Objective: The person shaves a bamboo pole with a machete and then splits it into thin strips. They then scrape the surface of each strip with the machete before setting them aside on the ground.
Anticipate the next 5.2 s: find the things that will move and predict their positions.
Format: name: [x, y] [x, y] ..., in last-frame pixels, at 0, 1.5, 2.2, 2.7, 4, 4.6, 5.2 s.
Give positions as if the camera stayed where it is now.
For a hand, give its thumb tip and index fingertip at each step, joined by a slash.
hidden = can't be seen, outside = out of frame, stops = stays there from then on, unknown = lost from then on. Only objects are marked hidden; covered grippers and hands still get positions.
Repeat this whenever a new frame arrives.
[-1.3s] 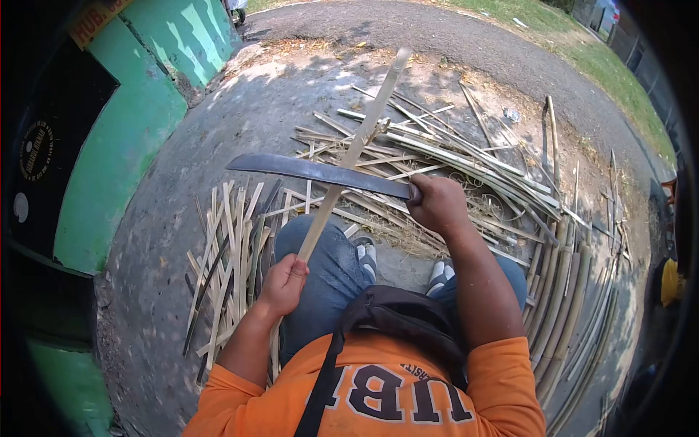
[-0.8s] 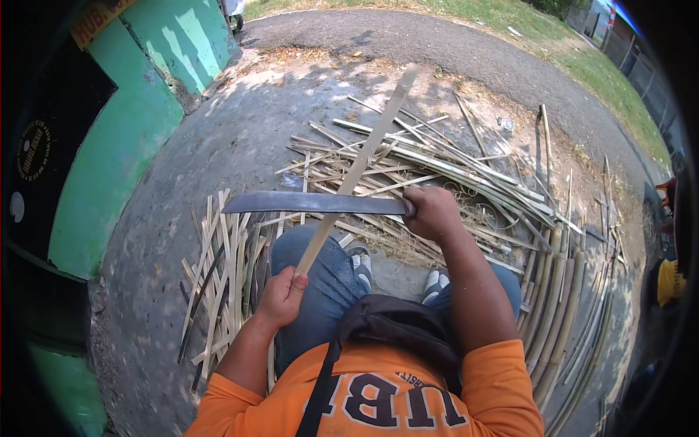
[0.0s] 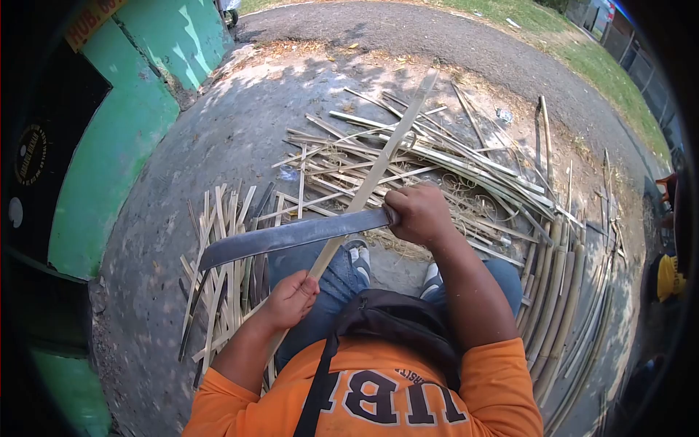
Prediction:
long steel machete: [306, 232] [330, 164] [314, 196] [314, 193] [306, 225] [335, 149] [311, 207]
long flat bamboo strip: [355, 208] [330, 213] [312, 213] [334, 215] [341, 215] [331, 212] [344, 218]
left hand: [310, 278]/[313, 292] [301, 289]/[299, 295] [298, 274]/[290, 284] [303, 279]/[293, 284] [300, 282]/[291, 285] [295, 286]/[289, 288] [302, 285]/[295, 286]
right hand: [395, 207]/[399, 203] [410, 191]/[413, 191] [395, 203]/[401, 204] [398, 202]/[402, 201] [387, 214]/[391, 212] [401, 197]/[401, 201] [387, 211]/[390, 210]

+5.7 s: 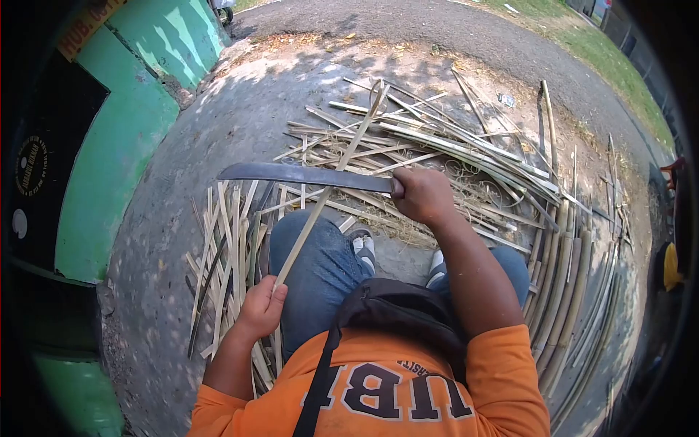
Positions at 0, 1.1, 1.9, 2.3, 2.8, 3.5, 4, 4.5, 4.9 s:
long steel machete: [317, 176] [428, 102] [432, 68] [462, 103] [479, 109] [469, 109] [486, 120] [495, 106] [492, 94]
long flat bamboo strip: [323, 199] [323, 203] [313, 196] [341, 211] [368, 221] [352, 239] [246, 154] [99, 122] [233, 144]
left hand: [285, 286]/[283, 289] [275, 299]/[271, 299] [282, 287]/[271, 281] [313, 273]/[298, 265] [318, 281]/[297, 261] [336, 257]/[323, 227] [258, 143]/[258, 126] [60, 143]/[50, 142] [180, 153]/[163, 145]
right hand: [397, 185]/[401, 184] [451, 158]/[453, 159] [432, 148]/[438, 156] [429, 138]/[420, 141] [441, 139]/[439, 142] [433, 143]/[434, 149] [453, 137]/[441, 135] [456, 137]/[440, 124] [452, 136]/[433, 120]

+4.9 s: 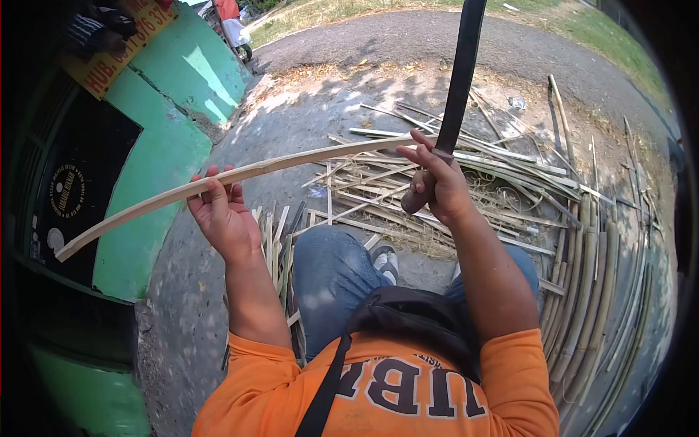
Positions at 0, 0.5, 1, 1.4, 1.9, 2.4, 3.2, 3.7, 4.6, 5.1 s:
long steel machete: [457, 98] [443, 111] [451, 116] [427, 120] [411, 105] [359, 107] [313, 206] [317, 207] [315, 231] [319, 203]
long flat bamboo strip: [246, 172] [276, 179] [323, 187] [340, 192] [352, 219] [342, 219] [351, 198] [349, 193] [345, 206] [342, 204]
left hand: [209, 180]/[196, 175] [233, 188]/[221, 181] [311, 266]/[310, 246] [280, 242]/[262, 206] [301, 298]/[301, 308] [324, 307]/[312, 309] [338, 287]/[318, 288] [321, 278]/[312, 288] [317, 276]/[317, 285] [315, 276]/[316, 286]
right hand: [422, 144]/[412, 133] [416, 147]/[406, 141] [420, 150]/[411, 147] [402, 167]/[397, 159] [389, 173]/[382, 162] [399, 176]/[409, 170] [388, 213]/[397, 213] [397, 203]/[400, 201] [389, 217]/[392, 216] [393, 204]/[397, 203]

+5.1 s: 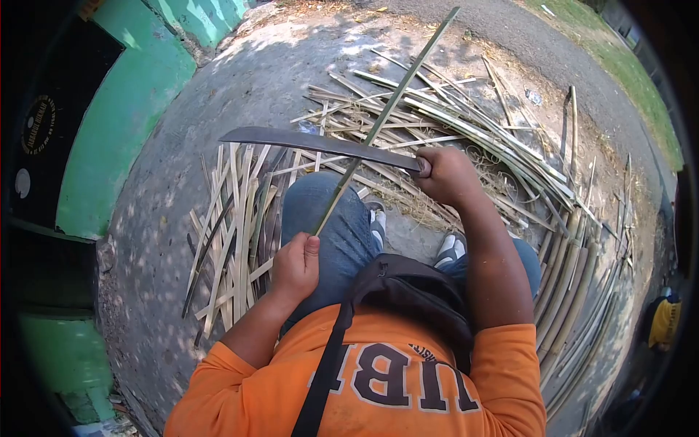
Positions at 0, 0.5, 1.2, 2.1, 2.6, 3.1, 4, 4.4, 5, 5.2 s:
long steel machete: [330, 145] [314, 171] [321, 172] [320, 165] [323, 166] [308, 177] [318, 181] stops
left hand: [315, 237]/[311, 247] [315, 239]/[312, 245] [314, 238]/[313, 245] [320, 246]/[306, 257] [311, 236]/[317, 255] [317, 240]/[316, 254] [314, 239]/[327, 238] stops
right hand: [422, 167]/[425, 166] [415, 174]/[416, 172] [418, 169]/[421, 168] [414, 170]/[419, 169] [414, 171]/[419, 172] [409, 180]/[412, 177] [417, 179]/[419, 174] [412, 178]/[417, 176] stops

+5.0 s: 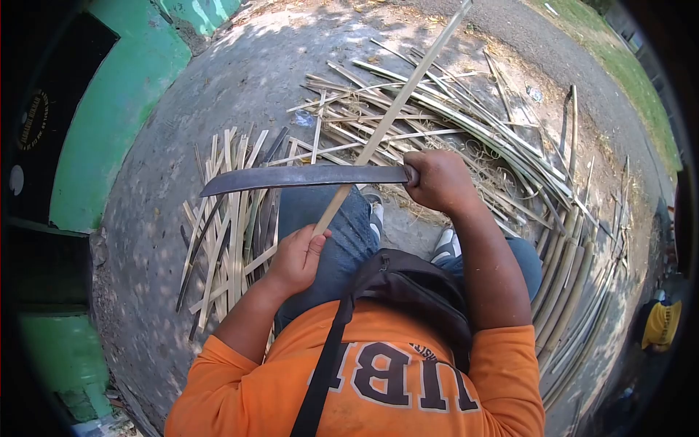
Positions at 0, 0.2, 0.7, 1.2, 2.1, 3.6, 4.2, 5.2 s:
long steel machete: [311, 175] [316, 174] [313, 171] [301, 171] [301, 176] [292, 200] [295, 196] [294, 185]
long flat bamboo strip: [367, 153] [368, 154] [367, 152] [369, 153] [338, 148] [357, 160] [353, 158] [352, 149]
right hand: [411, 174]/[415, 173] [414, 172]/[418, 171] [412, 171]/[414, 172] [403, 178]/[406, 175] [399, 181]/[402, 179] [382, 182]/[389, 180] [384, 184]/[391, 182] [395, 178]/[400, 176]

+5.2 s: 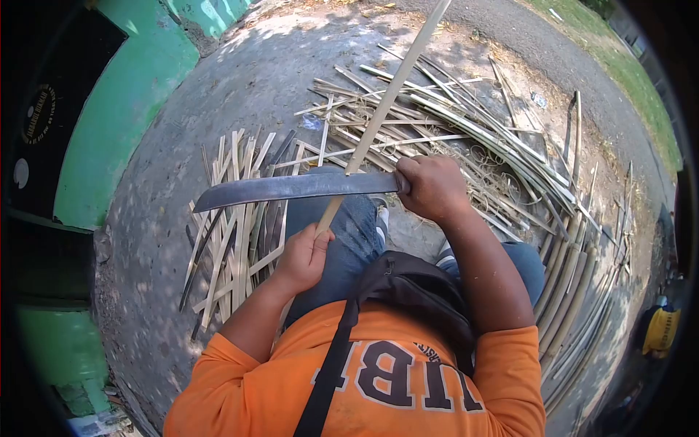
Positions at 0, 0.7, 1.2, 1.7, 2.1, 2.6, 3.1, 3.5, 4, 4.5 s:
long steel machete: [304, 186] [318, 193] [317, 184] [332, 160] [323, 147] [320, 158] [326, 145] [337, 143] [326, 153] [335, 153]
long flat bamboo strip: [360, 152] [359, 163] [373, 156] [384, 141] [362, 133] [388, 140] [393, 144] [395, 140] [386, 145] [398, 145]
left hand: [328, 232]/[329, 237] [326, 231]/[329, 236] [338, 224]/[340, 231] [344, 205]/[345, 212] [333, 203]/[333, 210] [348, 208]/[346, 213] [358, 214]/[356, 220] [357, 205]/[357, 211] [349, 214]/[348, 219] [353, 211]/[353, 218]
right hand: [402, 181]/[407, 179] [406, 179]/[409, 178] [414, 173]/[418, 170] [426, 166]/[436, 167] [410, 182]/[423, 174] [419, 166]/[426, 165] [418, 163]/[423, 163] [426, 154]/[435, 158] [416, 161]/[424, 164] [427, 159]/[434, 161]

